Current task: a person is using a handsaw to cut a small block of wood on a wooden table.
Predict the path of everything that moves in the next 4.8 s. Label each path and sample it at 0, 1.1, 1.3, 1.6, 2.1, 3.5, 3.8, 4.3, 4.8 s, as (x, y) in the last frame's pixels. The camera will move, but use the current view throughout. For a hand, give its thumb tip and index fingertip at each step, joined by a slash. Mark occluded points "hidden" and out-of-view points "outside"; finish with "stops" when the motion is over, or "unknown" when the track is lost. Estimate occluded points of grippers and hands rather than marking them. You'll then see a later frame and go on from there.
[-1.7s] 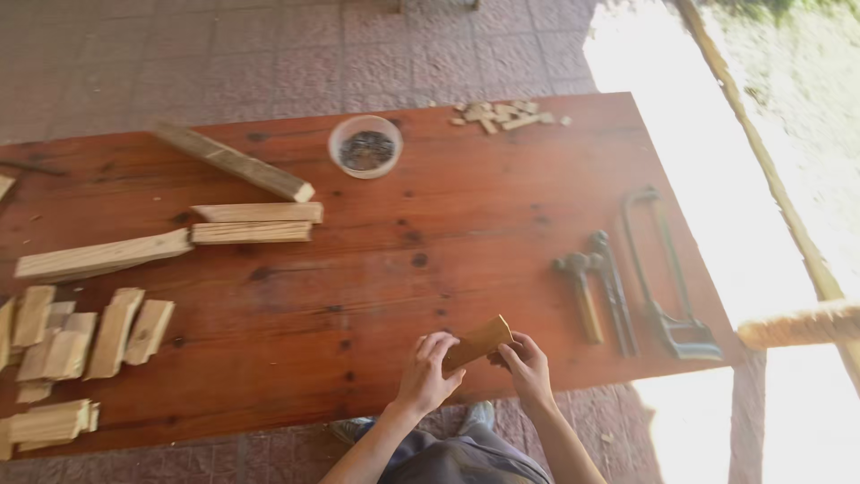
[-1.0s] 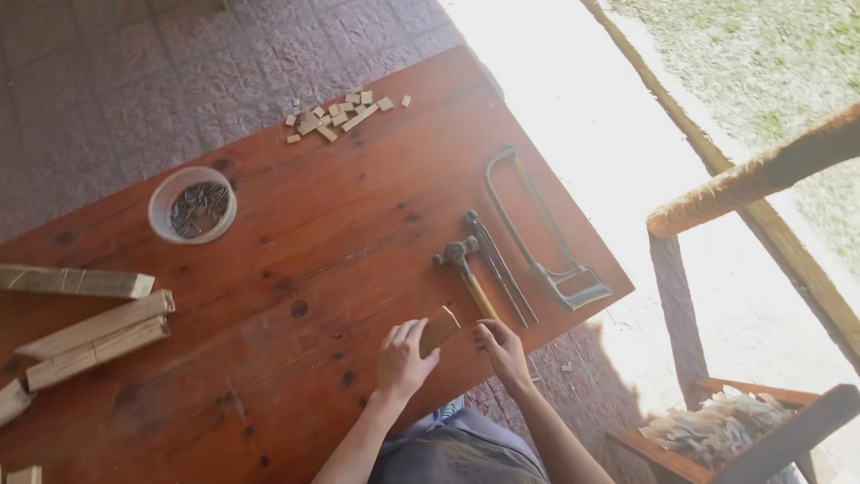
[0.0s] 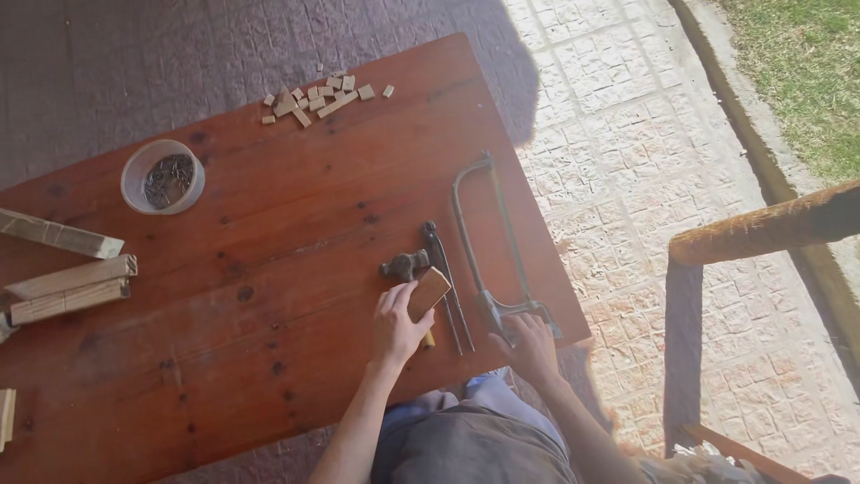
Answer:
small wooden block: (427, 293) (490, 254) (487, 241) (502, 237) (509, 240) (516, 239) stops
gray hacksaw: (496, 253) (537, 255) (545, 253) (552, 252) (559, 243) (534, 233) (534, 234) (534, 229) (534, 221)
left hand: (430, 314)/(416, 284) (485, 273)/(482, 244) (490, 259)/(478, 230) (497, 223)/(475, 202) (500, 222)/(480, 200) stops
right hand: (493, 333)/(502, 323) (579, 308)/(594, 317) (591, 296)/(597, 308) (596, 290)/(601, 304) (591, 283)/(598, 301) (570, 275)/(579, 291) (568, 274)/(577, 289) (565, 256)/(575, 282) (563, 232)/(568, 252)

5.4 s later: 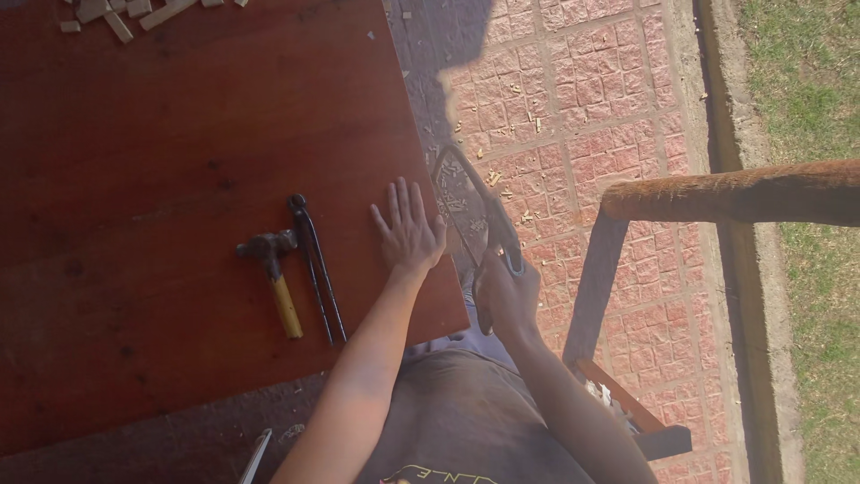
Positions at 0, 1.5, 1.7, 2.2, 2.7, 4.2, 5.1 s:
gray hacksaw: (480, 222) (468, 199) (461, 192) (485, 229) (463, 196) (467, 207) (452, 179)
right hand: (485, 259)/(486, 284) (475, 222)/(475, 237) (462, 206)/(461, 225) (495, 275)/(493, 303) (468, 231)/(467, 248) (471, 243)/(472, 261) (458, 206)/(458, 219)

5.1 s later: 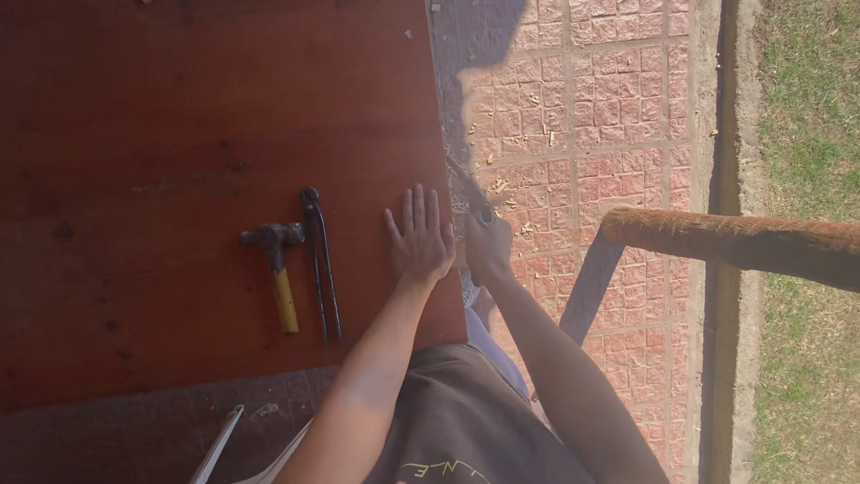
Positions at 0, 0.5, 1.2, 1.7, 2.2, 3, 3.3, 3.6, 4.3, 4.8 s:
gray hacksaw: (470, 196) (487, 225) (497, 234) (514, 281) (511, 267) (487, 218) (519, 262) (495, 228) (490, 218) (502, 253)
right hand: (472, 224)/(471, 237) (488, 256)/(484, 269) (505, 259)/(502, 280) (526, 348)/(539, 387) (511, 320)/(510, 364) (489, 253)/(483, 269) (525, 307)/(523, 340) (501, 270)/(497, 290) (497, 259)/(493, 271) (507, 301)/(506, 329)

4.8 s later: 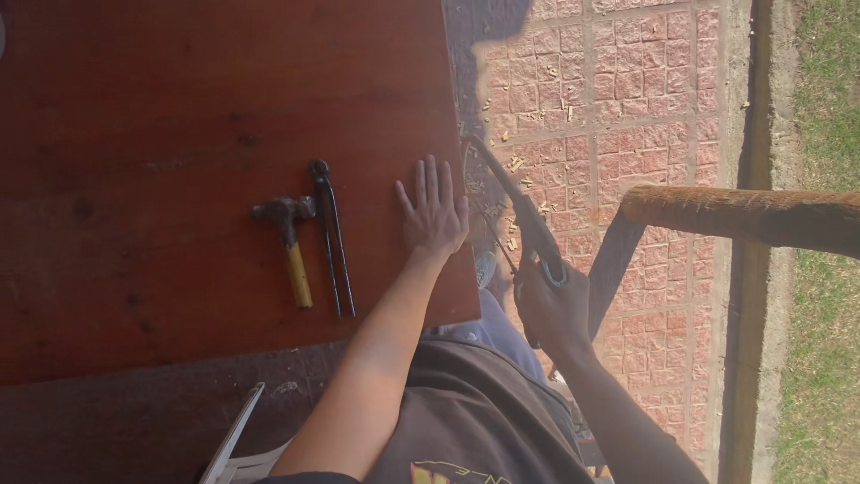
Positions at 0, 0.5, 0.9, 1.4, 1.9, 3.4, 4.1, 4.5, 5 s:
gray hacksaw: (515, 215) (485, 162) (530, 227) (504, 194) (491, 177) (528, 223) (516, 211) (494, 181) (490, 175)
right hand: (519, 265)/(518, 294) (492, 190)/(491, 205) (537, 296)/(526, 316) (505, 236)/(503, 257) (492, 208)/(493, 219) (536, 271)/(534, 296) (525, 255)/(519, 287) (497, 220)/(494, 237) (496, 205)/(492, 217)

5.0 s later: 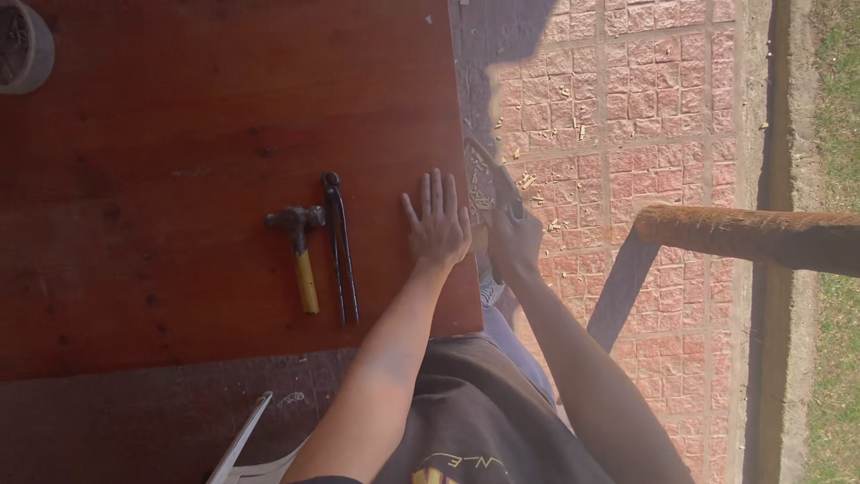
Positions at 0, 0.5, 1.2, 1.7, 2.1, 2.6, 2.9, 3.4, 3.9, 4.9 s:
gray hacksaw: (494, 186) (517, 213) (505, 194) (523, 247) (497, 191) (513, 211) (530, 255) (495, 186) (505, 200) (495, 183)
right hand: (500, 215)/(495, 226) (518, 255)/(512, 281) (498, 228)/(493, 244) (513, 297)/(519, 328) (498, 227)/(493, 245) (517, 254)/(514, 280) (534, 310)/(542, 351) (499, 232)/(495, 246) (511, 239)/(511, 258) (497, 226)/(493, 239)

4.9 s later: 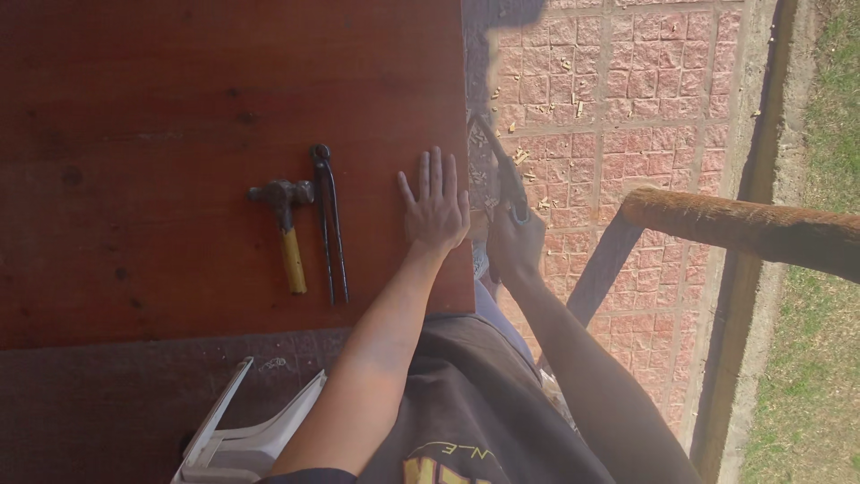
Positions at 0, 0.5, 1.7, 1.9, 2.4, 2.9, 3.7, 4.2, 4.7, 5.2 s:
gray hacksaw: (501, 175) (519, 254) (516, 260) (519, 260) (519, 249) (516, 243) (513, 213) (508, 196) (527, 234) (516, 229)
right hand: (501, 221)/(496, 234) (529, 349)/(528, 388) (513, 356)/(511, 387) (510, 354)/(523, 387) (516, 332)/(524, 361) (506, 316)/(503, 342) (509, 278)/(508, 299) (502, 255)/(502, 270) (523, 303)/(521, 326) (508, 297)/(504, 322)

